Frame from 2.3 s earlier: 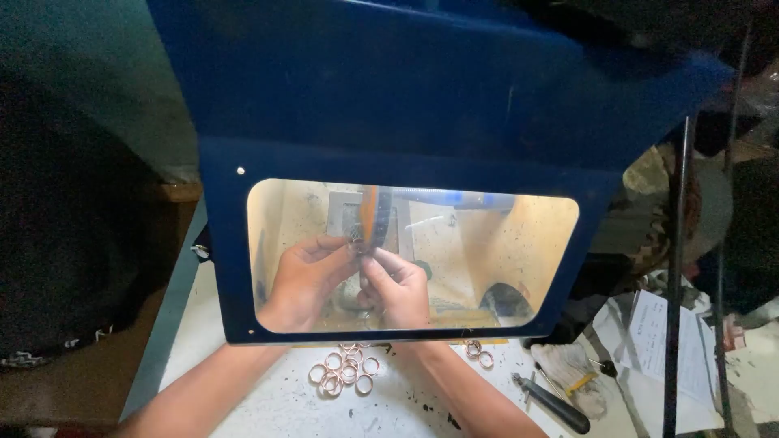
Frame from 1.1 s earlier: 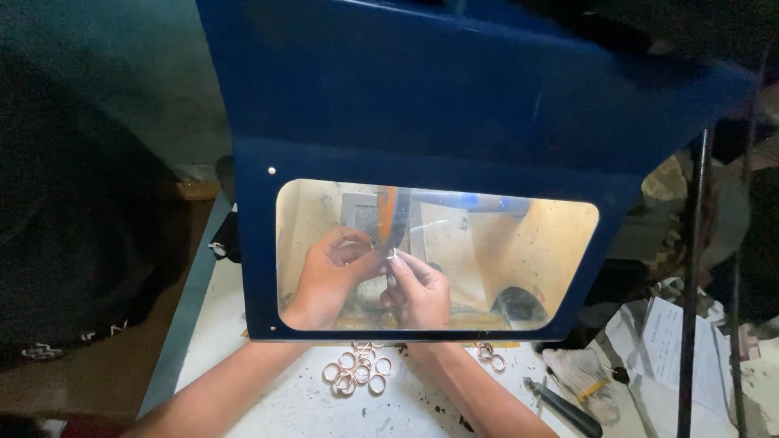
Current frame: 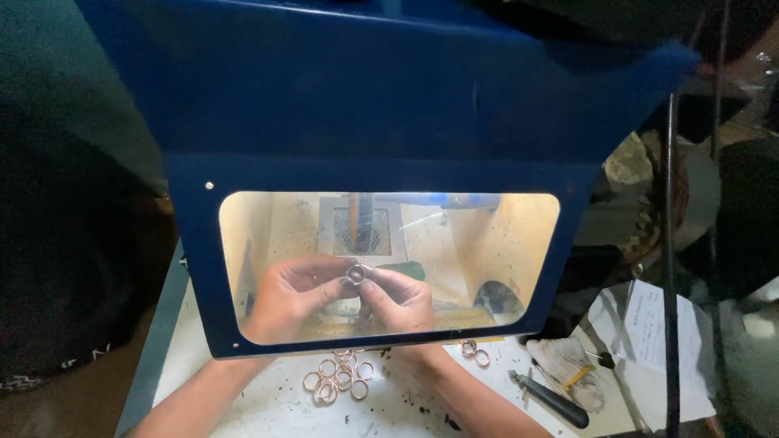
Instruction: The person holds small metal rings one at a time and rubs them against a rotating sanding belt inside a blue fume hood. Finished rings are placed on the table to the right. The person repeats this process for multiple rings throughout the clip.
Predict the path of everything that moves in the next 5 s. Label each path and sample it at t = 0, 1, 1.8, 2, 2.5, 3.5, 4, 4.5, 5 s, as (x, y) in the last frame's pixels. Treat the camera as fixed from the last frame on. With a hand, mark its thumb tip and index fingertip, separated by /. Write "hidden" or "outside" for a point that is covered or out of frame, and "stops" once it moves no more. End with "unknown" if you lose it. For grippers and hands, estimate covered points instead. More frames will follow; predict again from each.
small metal ring: (355, 274) (352, 257) (350, 253) (344, 250) (341, 254) (331, 247) (332, 248) (339, 249) (355, 254)
green polishing compound bar: (405, 273) hidden hidden hidden (377, 276) (354, 288) (348, 290) (374, 284) (361, 286)
left hand: (354, 281)/(354, 259) (348, 257)/(329, 246) (345, 256)/(326, 249) (343, 255)/(326, 247) (339, 260)/(324, 243) (327, 260)/(323, 242) (329, 259)/(326, 243) (333, 260)/(330, 244) (353, 257)/(347, 245)
right hand: (355, 285)/(355, 267) (356, 259)/(358, 248) (359, 258)/(357, 247) (356, 258)/(359, 250) (381, 282)/(380, 261) (353, 262)/(366, 241) (342, 263)/(352, 241) (375, 289)/(373, 275) (354, 260)/(352, 251)

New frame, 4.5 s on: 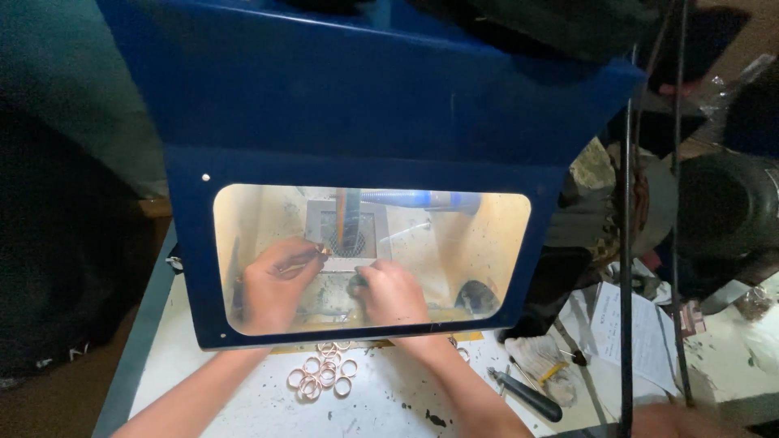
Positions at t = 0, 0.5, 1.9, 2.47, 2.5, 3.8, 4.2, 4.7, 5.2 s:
small metal ring: (325, 251) (340, 256) (342, 256) (339, 256) (340, 254) (342, 264) (345, 264) (338, 256) (338, 257)
green polishing compound bar: (358, 285) (339, 283) stops
left hand: (319, 261)/(316, 246) (338, 259)/(332, 247) (337, 264)/(319, 234) (336, 258)/(314, 229) (335, 258)/(314, 229) (336, 274)/(314, 231) (337, 274)/(317, 233) (336, 262)/(314, 225) (336, 262)/(313, 225)
right hand: (359, 292)/(357, 278) (339, 262)/(337, 253) (346, 262)/(346, 253) (340, 260)/(342, 249) (339, 260)/(341, 249) (345, 268)/(341, 261) (343, 269)/(345, 261) (342, 261)/(341, 250) (339, 260)/(340, 249)

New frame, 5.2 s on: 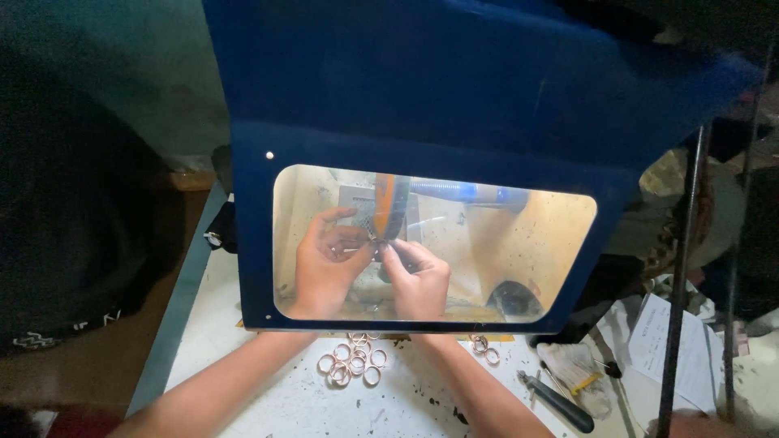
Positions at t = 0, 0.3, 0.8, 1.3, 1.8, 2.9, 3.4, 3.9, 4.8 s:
left hand: (377, 249)/(354, 209) (372, 246)/(351, 208) (378, 265)/(363, 227) (379, 251)/(356, 209) (376, 248)/(352, 209) (378, 250)/(355, 215) (380, 261)/(364, 223) (380, 245)/(356, 214) (382, 249)/(356, 216)
right hand: (378, 247)/(379, 237) (378, 242)/(379, 233) (383, 257)/(384, 255) (384, 251)/(381, 242) (381, 246)/(380, 237) (381, 250)/(381, 238) (385, 258)/(386, 246) (382, 249)/(383, 237) (385, 246)/(387, 234)

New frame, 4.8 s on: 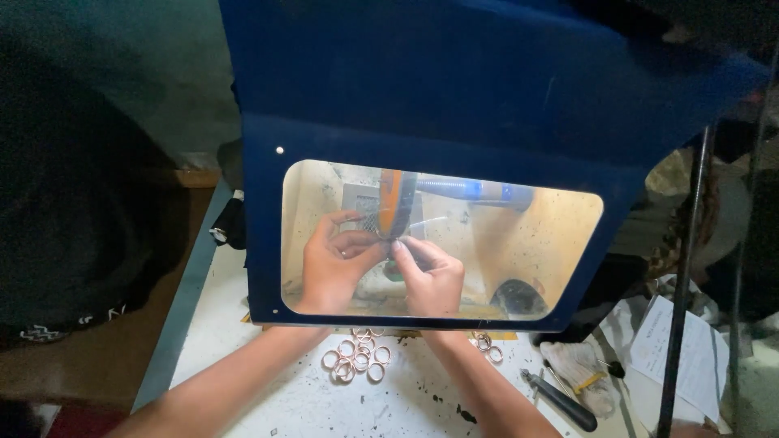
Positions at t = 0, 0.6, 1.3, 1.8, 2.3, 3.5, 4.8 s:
left hand: (389, 247)/(363, 214) (389, 245)/(357, 214) (383, 268)/(361, 227) (387, 267)/(364, 224) (383, 243)/(362, 210) (382, 243)/(364, 210) (384, 267)/(366, 232)
right hand: (391, 244)/(393, 232) (390, 245)/(392, 232) (389, 265)/(391, 252) (395, 262)/(391, 250) (386, 250)/(392, 241) (385, 248)/(391, 240) (391, 265)/(395, 250)

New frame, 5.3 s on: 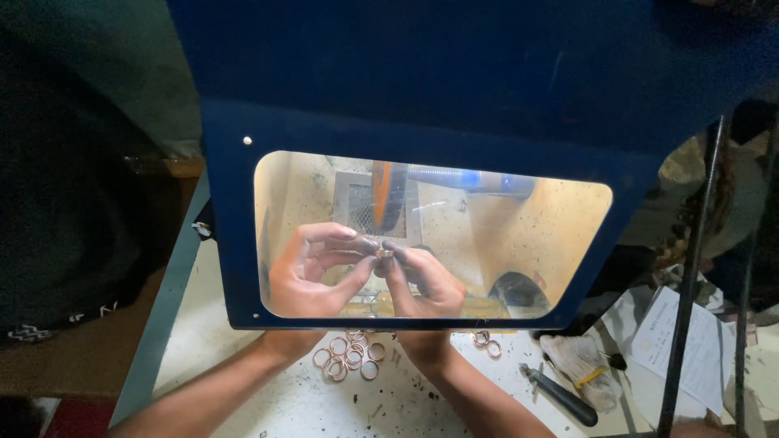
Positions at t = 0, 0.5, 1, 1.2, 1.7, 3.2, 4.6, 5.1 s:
small metal ring: (383, 253) (380, 239) stops
left hand: (375, 266)/(353, 231) (376, 248)/(352, 218) (370, 235)/(350, 205) (374, 235)/(355, 207) (378, 238)/(367, 205) (379, 239)/(360, 219) stops
right hand: (385, 259)/(385, 243) (385, 248)/(382, 238) (372, 248)/(378, 237) stops

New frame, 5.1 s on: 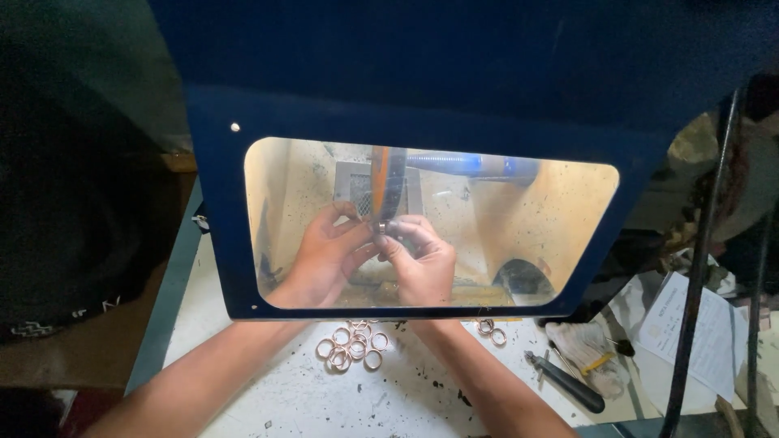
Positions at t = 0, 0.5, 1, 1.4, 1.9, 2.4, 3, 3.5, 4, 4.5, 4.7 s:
small metal ring: (381, 227) (381, 227) (383, 246) (383, 246) (380, 233) (384, 227) (384, 227) (381, 228) (382, 226) (382, 239) (412, 268)
left hand: (379, 225)/(363, 211) (374, 228)/(352, 216) (379, 255)/(352, 244) (377, 253)/(353, 240) (373, 236)/(344, 212) (384, 223)/(360, 203) (384, 224)/(363, 203) (379, 226)/(360, 206) (381, 226)/(361, 204) (365, 225)/(349, 203) (348, 220)/(337, 198)
right hand: (374, 235)/(379, 223) (377, 233)/(379, 223) (383, 242)/(380, 230) (382, 244)/(378, 233) (375, 246)/(382, 239) (379, 236)/(383, 226) (379, 232)/(382, 225) (378, 233)/(380, 226) (376, 235)/(379, 224) (383, 249)/(389, 238) (412, 270)/(412, 259)

